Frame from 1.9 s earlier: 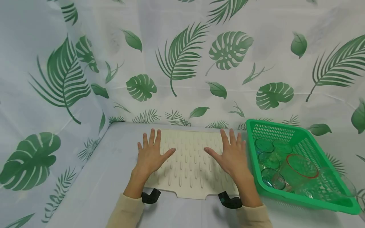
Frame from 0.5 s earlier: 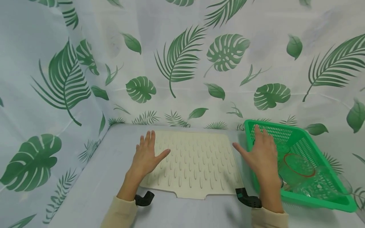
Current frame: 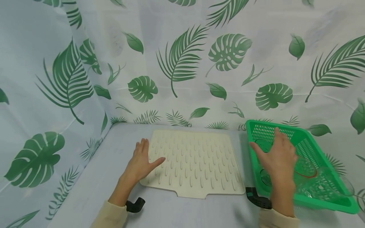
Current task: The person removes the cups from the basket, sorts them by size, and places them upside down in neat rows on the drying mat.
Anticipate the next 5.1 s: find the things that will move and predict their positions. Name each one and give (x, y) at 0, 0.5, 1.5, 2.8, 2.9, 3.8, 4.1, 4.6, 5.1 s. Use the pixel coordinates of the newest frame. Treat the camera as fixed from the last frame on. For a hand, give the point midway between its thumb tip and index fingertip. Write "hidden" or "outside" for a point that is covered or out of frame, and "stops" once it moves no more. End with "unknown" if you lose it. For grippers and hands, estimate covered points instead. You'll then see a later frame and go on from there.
pink translucent cup: (295, 170) (295, 170) (295, 170) (293, 171) (293, 171) (295, 164) (295, 160) (291, 150) (269, 146)
left hand: (161, 148) (159, 160) (158, 174) unknown
right hand: (270, 135) (287, 138) (302, 148) (300, 161) (300, 162) (306, 153) (310, 150) (303, 139) (281, 133)

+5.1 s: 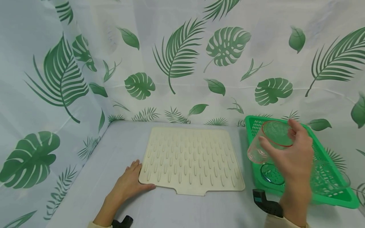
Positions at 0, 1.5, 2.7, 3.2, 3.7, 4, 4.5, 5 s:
pink translucent cup: (269, 142) (219, 148) (191, 158) (191, 160) (188, 160) (186, 161) (180, 156) (170, 151)
left hand: (156, 174) (171, 154) (193, 152) (193, 154) (193, 155) (192, 154) (185, 147) (174, 142)
right hand: (281, 128) (225, 135) (195, 150) (194, 152) (194, 155) (194, 154) (188, 154) (180, 167)

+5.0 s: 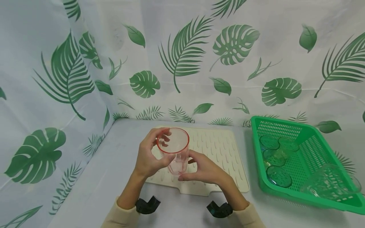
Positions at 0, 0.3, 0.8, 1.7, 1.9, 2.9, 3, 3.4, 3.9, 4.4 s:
pink translucent cup: (175, 150) (174, 150) (173, 142) (191, 143) (192, 142) (205, 153) (204, 153) (202, 151) (193, 149) (180, 136)
left hand: (179, 141) (177, 139) (170, 136) (180, 152) (182, 154) (178, 162) (175, 163) (164, 167) (159, 172) unknown
right hand: (184, 167) (182, 166) (192, 155) (216, 135) (217, 133) (216, 135) (215, 136) (211, 136) (201, 133) (188, 121)

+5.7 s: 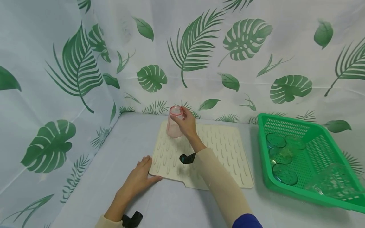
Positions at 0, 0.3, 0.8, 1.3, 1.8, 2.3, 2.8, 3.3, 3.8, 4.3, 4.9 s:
right hand: (183, 111) (182, 112) (185, 112) (188, 118) (194, 127) (209, 133) (234, 136) (279, 130) (320, 132) (347, 145) outside

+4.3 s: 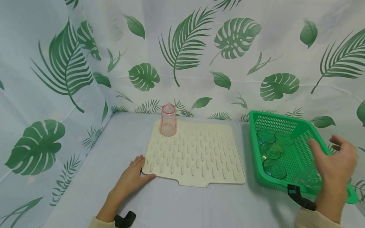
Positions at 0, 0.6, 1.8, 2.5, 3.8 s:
large clear cup: (321, 175) (321, 175) (321, 176) (320, 176) (300, 143)
right hand: (331, 139) (348, 148) (336, 170) (334, 171) (318, 133)

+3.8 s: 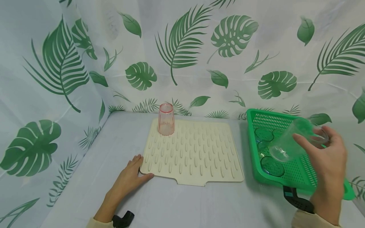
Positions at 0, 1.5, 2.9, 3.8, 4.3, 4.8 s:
large clear cup: (297, 141) (249, 136) (225, 143) (204, 153) (201, 159) (198, 160)
right hand: (315, 131) (260, 126) (232, 134) (211, 145) (207, 151) (207, 153)

